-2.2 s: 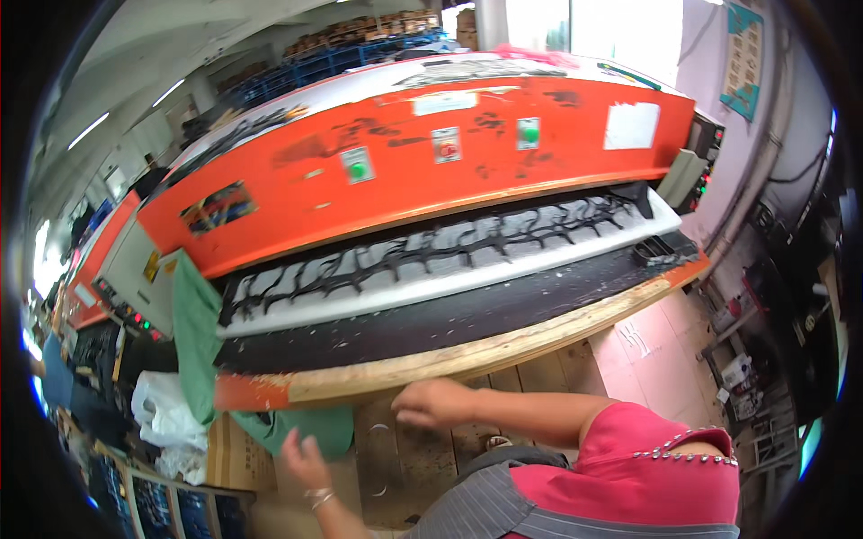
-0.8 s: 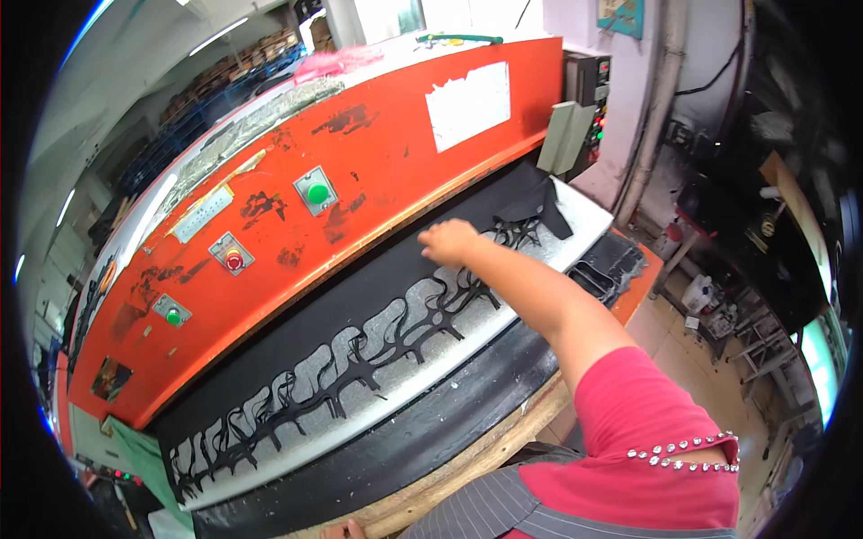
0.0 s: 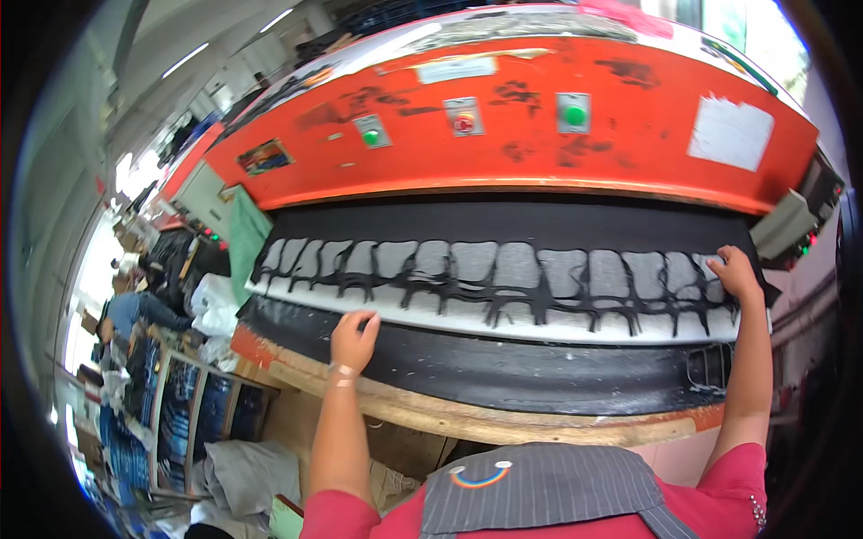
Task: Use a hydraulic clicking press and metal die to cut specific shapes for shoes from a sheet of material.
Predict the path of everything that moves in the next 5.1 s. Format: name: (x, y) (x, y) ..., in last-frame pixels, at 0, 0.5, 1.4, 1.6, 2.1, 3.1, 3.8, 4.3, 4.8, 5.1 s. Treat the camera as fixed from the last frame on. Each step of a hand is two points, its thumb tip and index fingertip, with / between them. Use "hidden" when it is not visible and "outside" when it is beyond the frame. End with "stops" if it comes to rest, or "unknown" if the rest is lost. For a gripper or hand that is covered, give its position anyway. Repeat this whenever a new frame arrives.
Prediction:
metal cutting die: (709, 368) (709, 368) hidden hidden hidden hidden (739, 418) (474, 333) (365, 361) (315, 416)
black fabric sheet: (479, 243) (470, 246) (475, 271) (491, 281) (514, 277) (535, 261) (455, 267) stops
white cut fabric piece: (399, 61) (399, 61) (399, 61) (399, 61) (399, 61) (399, 61) (399, 61) (399, 61) (364, 38) (345, 27)
left hand: (375, 319)/(371, 315) (381, 270)/(368, 268) (364, 325)/(362, 331) (355, 338)/(350, 343) (347, 335)/(341, 341) (391, 287)/(388, 273) (385, 365)/(383, 349) (428, 357)/(396, 293) (355, 375)/(360, 342) (306, 426)/(305, 393)
right hand: (710, 264)/(721, 256) (692, 265)/(707, 258) (709, 312)/(714, 302) (697, 311)/(701, 308) (689, 318)/(694, 312) (695, 348)/(704, 344) (752, 432)/(757, 427) (501, 347)/(507, 336) (353, 112)/(327, 80) (376, 9)/(373, 4)

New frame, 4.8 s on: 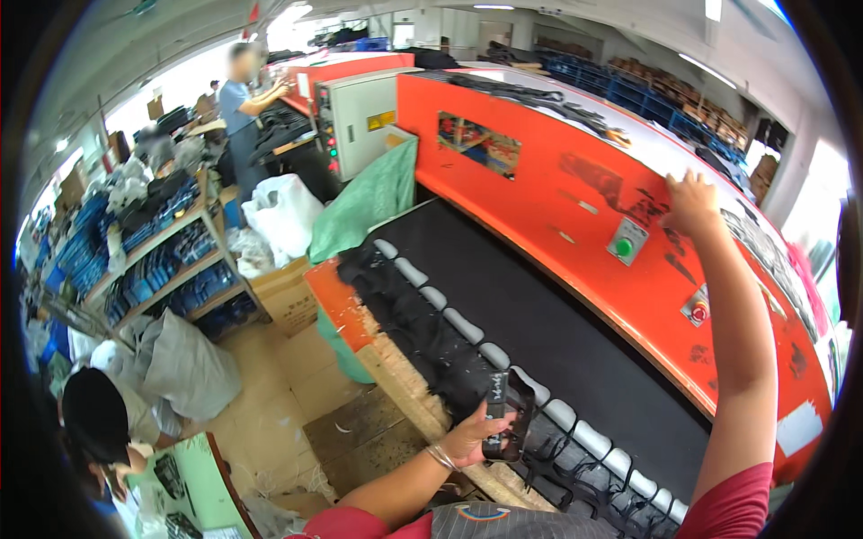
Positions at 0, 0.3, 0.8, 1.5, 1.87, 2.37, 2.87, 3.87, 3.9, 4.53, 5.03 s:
metal cutting die: (508, 415) (422, 440) (446, 464) (339, 518) (256, 488) (258, 423) (357, 306) (419, 314) (416, 307) (418, 210) (417, 208)
white cut fabric piece: (723, 186) (738, 178) (493, 471) (373, 437) (334, 469) (290, 461) (614, 179) hidden hidden hidden hidden
wood-edged sliding press table: (452, 411) (452, 411) (452, 411) (452, 411) (452, 411) (452, 411) (452, 411) (452, 411) (452, 411) (452, 411) (410, 306)
left hand: (502, 427)/(503, 390) (410, 448)/(416, 405) (423, 472)/(469, 461) (293, 487)/(337, 477) (231, 469)/(260, 456) (238, 439)/(261, 426) (352, 322)/(357, 286) (384, 215)/(379, 201) (383, 213)/(381, 196) (388, 219)/(390, 210) (390, 218)/(393, 208)
right hand: (669, 222)/(671, 176) (735, 175)/(731, 165) (542, 500)/(540, 493) (395, 460)/(398, 471) (329, 469)/(346, 477) (295, 456)/(322, 467) (620, 210)/(606, 223) (428, 299)/(429, 295) (429, 295)/(431, 292) (412, 222)/(433, 219) (406, 233)/(426, 220)

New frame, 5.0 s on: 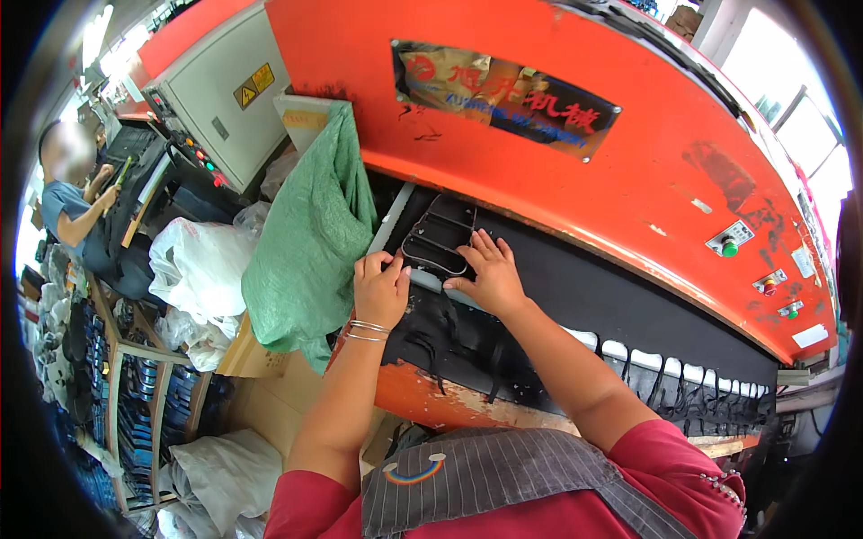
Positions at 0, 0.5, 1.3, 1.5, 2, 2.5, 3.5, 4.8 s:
metal cutting die: (440, 236) hidden hidden hidden (456, 219) (435, 237) (490, 240) hidden
wood-edged sliding press table: (519, 391) (590, 390) (609, 370) (605, 364) (520, 374) stops
left hand: (407, 273)/(400, 254) (669, 321)/(666, 310) (589, 363)/(575, 360) (585, 359)/(574, 354) (487, 297)/(479, 289) (431, 251)/(423, 248) (475, 289)/(462, 261) (716, 337)/(703, 334)
right hand: (448, 287)/(462, 248) (777, 331)/(790, 314) unknown

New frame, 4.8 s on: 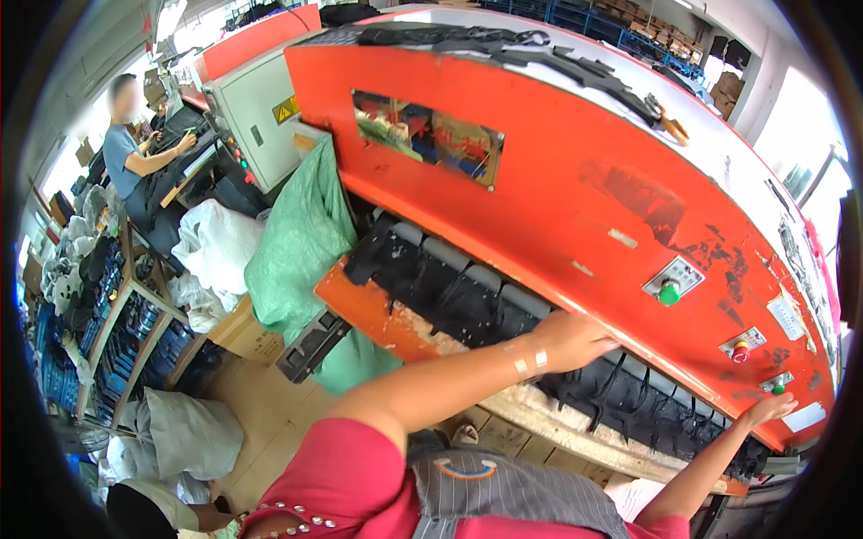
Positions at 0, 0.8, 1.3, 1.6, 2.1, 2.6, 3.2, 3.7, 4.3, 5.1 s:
metal cutting die: hidden hidden (442, 231) (430, 253) (473, 219) (466, 262) (461, 276) hidden hidden (458, 284)
wood-edged sliding press table: (519, 384) (495, 382) (450, 376) (450, 376) (450, 376) (450, 376) (478, 392) (545, 412) (534, 401) (479, 417)
left hand: (626, 343)/(613, 341) (491, 371)/(479, 371) (450, 297)/(443, 292) (426, 279)/(419, 274) (434, 280)/(433, 256) (429, 275)/(434, 270) (426, 277)/(435, 269) (687, 355)/(675, 353) (531, 400)/(515, 400) (450, 307)/(443, 300)
right hand: (790, 391)/(798, 398) (527, 427)/(544, 409) (490, 325)/(491, 312) (433, 250)/(415, 234) (487, 222)/(493, 211) (462, 292)/(493, 265) (456, 317)/(489, 281) (793, 404)/(802, 400) (549, 447)/(565, 413) (465, 280)/(451, 260)

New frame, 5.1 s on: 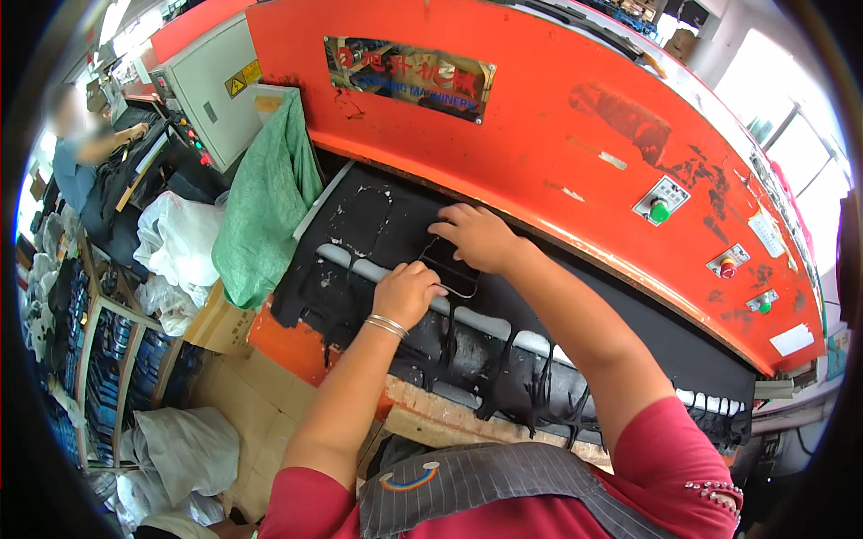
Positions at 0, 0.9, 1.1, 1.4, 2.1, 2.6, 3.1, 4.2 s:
metal cutting die: (450, 264) (503, 264) (503, 264) (519, 276) hidden hidden (538, 259) (552, 279)
wood-edged sliding press table: (492, 404) (492, 404) (492, 404) (518, 405) (594, 407) (547, 405) (522, 394) (522, 394)
left hand: (444, 292)/(435, 285) (481, 312)/(469, 283) (483, 309)/(472, 282) (489, 311)/(478, 280) (677, 331)/(651, 335) (541, 398)/(526, 397) (534, 311)/(525, 308) (522, 313)/(519, 291)
right hand: (456, 257)/(438, 236) (524, 271)/(523, 286) (524, 272)/(524, 287) (549, 286)/(550, 286) (787, 351)/(793, 348) (573, 432)/(584, 412) (555, 301)/(544, 282) (570, 296)/(575, 269)

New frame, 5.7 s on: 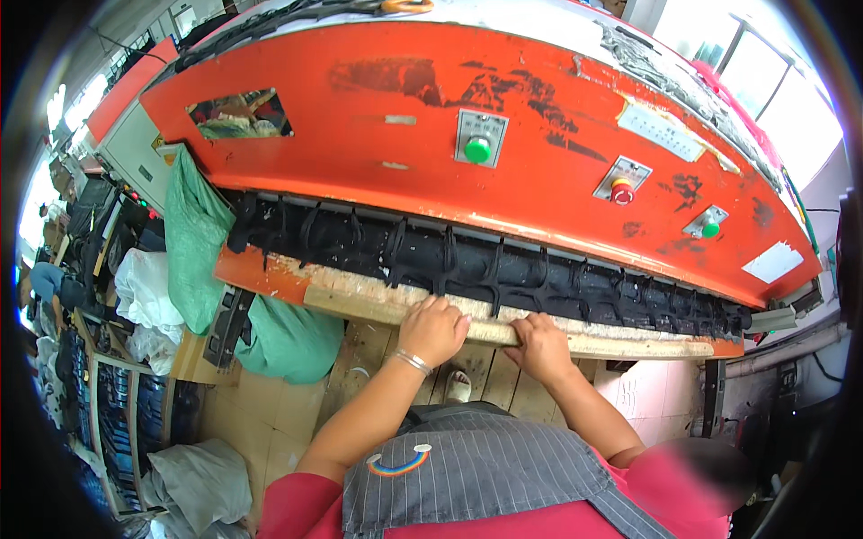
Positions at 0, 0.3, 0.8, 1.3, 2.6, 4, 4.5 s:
metal cutting die: hidden (433, 213) (420, 263) (477, 246) hidden (486, 262) (520, 275)
wood-edged sliding press table: (472, 317) (465, 326) (415, 390) stops
left hand: (467, 321)/(457, 321) (459, 336)/(444, 338) (408, 283)/(402, 279) (447, 305)/(433, 278) (501, 244)/(481, 253) (478, 289)/(456, 260) (491, 313)/(484, 295)
right hand: (510, 354)/(516, 328) (505, 360)/(509, 339) (411, 248)/(391, 239) (488, 246)/(497, 233) (672, 235)/(686, 226) (483, 234)/(487, 232) (538, 282)/(542, 257)

